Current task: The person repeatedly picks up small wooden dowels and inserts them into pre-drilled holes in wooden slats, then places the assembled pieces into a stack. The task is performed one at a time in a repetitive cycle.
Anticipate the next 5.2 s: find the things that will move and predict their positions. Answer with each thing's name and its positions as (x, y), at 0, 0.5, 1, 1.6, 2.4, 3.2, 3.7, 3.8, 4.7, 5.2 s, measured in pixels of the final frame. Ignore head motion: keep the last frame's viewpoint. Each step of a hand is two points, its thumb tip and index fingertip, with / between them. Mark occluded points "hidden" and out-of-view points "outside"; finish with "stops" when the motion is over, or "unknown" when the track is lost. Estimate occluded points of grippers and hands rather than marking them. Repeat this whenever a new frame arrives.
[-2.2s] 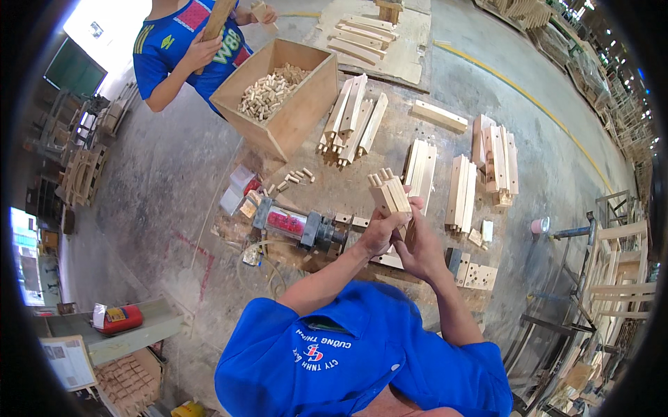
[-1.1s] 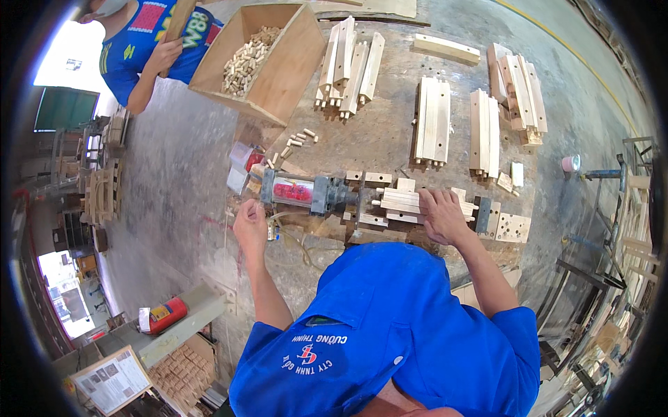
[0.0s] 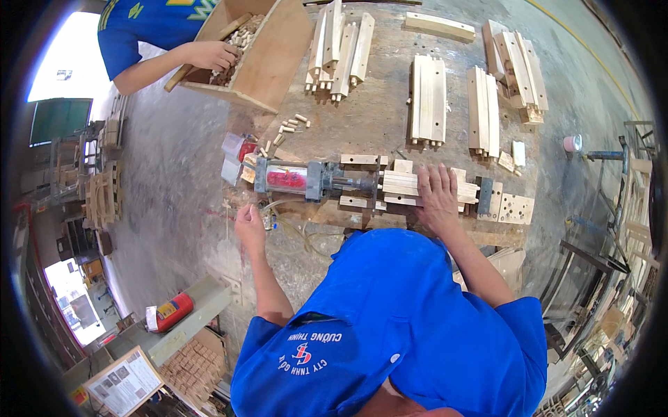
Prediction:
bundle of doweled wooden slats: (429, 188) (427, 187) (428, 187) (424, 181) (532, 199) (556, 321) (538, 365) (535, 361) (530, 359) (530, 359)
left hand: (253, 204)/(251, 205) (253, 200)/(249, 202) (253, 200)/(251, 204) (259, 189)/(253, 197) (260, 191)/(252, 195) (440, 154)/(415, 135) (540, 219)/(541, 205) (545, 224)/(547, 210) (544, 242)/(545, 231) (539, 247)/(539, 235)
right hand: (420, 202)/(422, 166) (419, 203)/(421, 165) (420, 194)/(422, 165) (425, 188)/(426, 177) (544, 208)/(532, 191) (559, 326)/(553, 322) (535, 363)/(532, 369) (532, 360)/(530, 366) (523, 357)/(528, 361) (521, 357)/(529, 364)

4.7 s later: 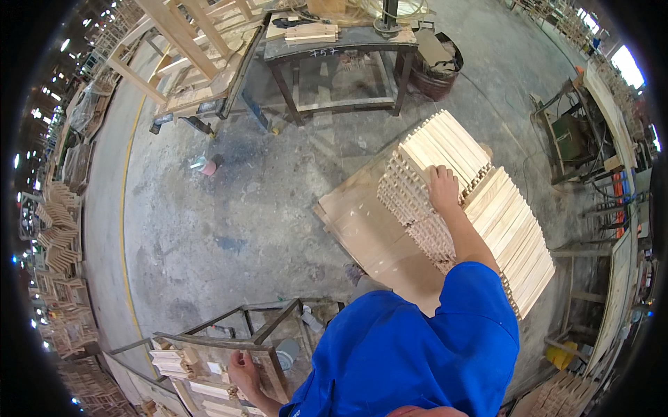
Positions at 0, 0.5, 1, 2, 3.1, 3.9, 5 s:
left hand: (246, 353)/(239, 351) (253, 351)/(247, 349) (264, 358)/(259, 356) outside outside outside outside
right hand: (429, 183)/(433, 168) (430, 186)/(437, 163) (398, 195)/(406, 169) (281, 339)/(280, 331) (252, 360)/(258, 355) (254, 366)/(258, 362) outside

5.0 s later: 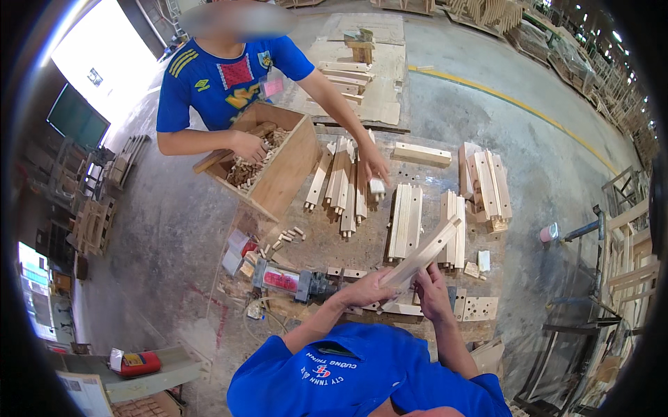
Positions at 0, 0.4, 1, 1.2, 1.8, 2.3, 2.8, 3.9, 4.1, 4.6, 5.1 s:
bundle of doweled wooden slats: (420, 257) (413, 255) (411, 252) (409, 254) (405, 243) (414, 253) (413, 262) (410, 245) (405, 251) (396, 291) (399, 297)
left hand: (396, 291)/(399, 274) (397, 286)/(397, 270) (396, 284)/(388, 263) (396, 286)/(389, 264) (395, 279)/(386, 256) (400, 281)/(391, 254) (406, 294)/(398, 258) (399, 289)/(388, 260) (363, 276)/(351, 256) (274, 273)/(265, 268) (247, 283)/(242, 280)
right hand: (421, 270)/(417, 258) (418, 264)/(414, 256) (408, 267)/(410, 256) (407, 270)/(409, 257) (428, 264)/(441, 247) (414, 263)/(417, 252) (413, 277)/(413, 262) (400, 273)/(417, 247) (411, 272)/(417, 240) (399, 298)/(390, 282) (395, 310)/(392, 283)

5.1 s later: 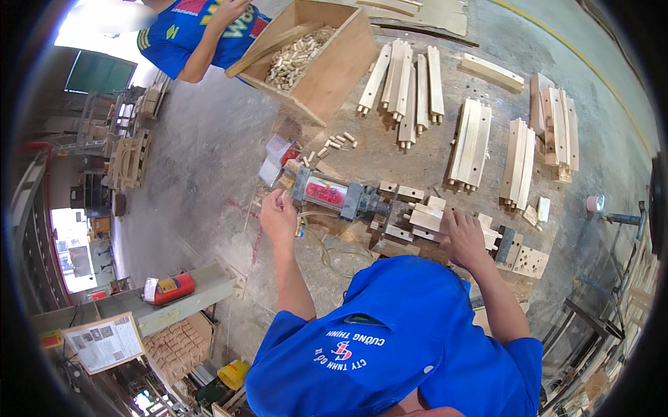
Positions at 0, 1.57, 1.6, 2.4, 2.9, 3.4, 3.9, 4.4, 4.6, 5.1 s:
bundle of doweled wooden slats: (454, 227) (454, 227) (454, 227) (454, 226) (453, 225) (453, 224) (494, 217) (541, 349) (527, 391) outside
left hand: (286, 196)/(281, 192) (284, 205)/(281, 210) (284, 205)/(282, 210) (284, 205)/(282, 210) (287, 198)/(283, 203) (289, 196)/(286, 202) (296, 193)/(281, 189) (492, 188)/(475, 163) (536, 256)/(535, 234) (555, 293)/(559, 280)
right hand: (447, 242)/(449, 210) (448, 236)/(452, 207) (448, 236)/(452, 207) (445, 241)/(451, 206) (443, 237)/(450, 205) (454, 232)/(457, 223) (481, 247)/(496, 235) (534, 352)/(533, 352) (530, 390)/(521, 392) outside

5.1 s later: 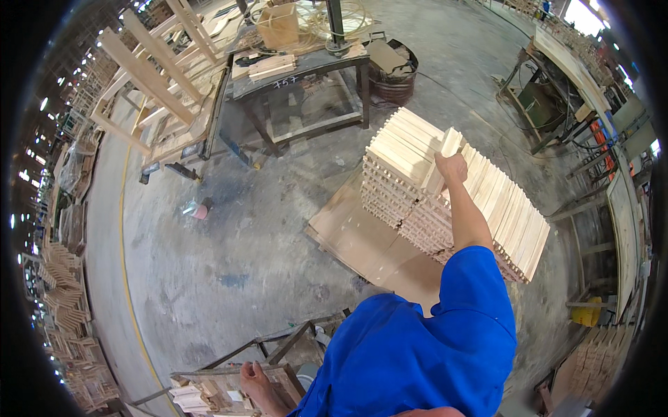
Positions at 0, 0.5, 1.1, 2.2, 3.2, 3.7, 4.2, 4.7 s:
left hand: (254, 363)/(246, 362) (266, 360)/(257, 358) (283, 369)/(274, 368) outside outside outside outside outside
right hand: (436, 153)/(450, 161) (442, 154)/(460, 159) (439, 154)/(460, 156) (283, 339)/(282, 335) (269, 409)/(268, 405) outside outside outside

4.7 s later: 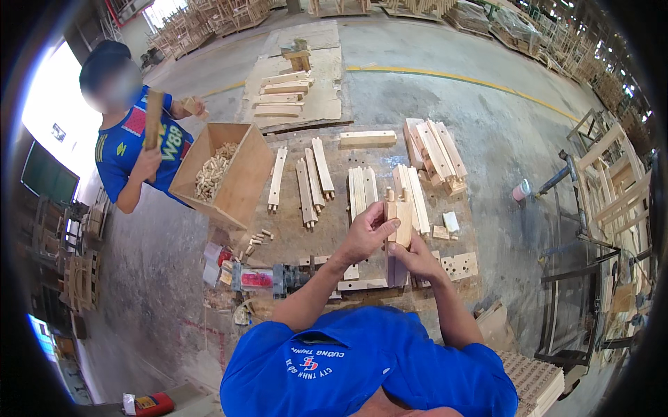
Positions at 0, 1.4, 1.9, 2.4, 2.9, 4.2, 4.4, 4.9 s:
bundle of doweled wooden slats: (398, 236) (369, 268) (367, 270) (369, 268) (376, 261) (368, 270) (365, 273) (359, 265)
left hand: (398, 224)/(399, 207) (238, 273)/(234, 270) (230, 289)/(224, 288) (228, 297)/(229, 301) (224, 298)/(228, 303) (229, 300)/(232, 302) (230, 301)/(233, 304) (238, 287)/(237, 290)
right hand: (390, 247)/(390, 225) (379, 280)/(366, 261) (377, 286)/(367, 261) (371, 297)/(372, 256) (376, 279)/(372, 256) (383, 283)/(376, 252) (385, 284)/(377, 253) (374, 260)/(366, 233)

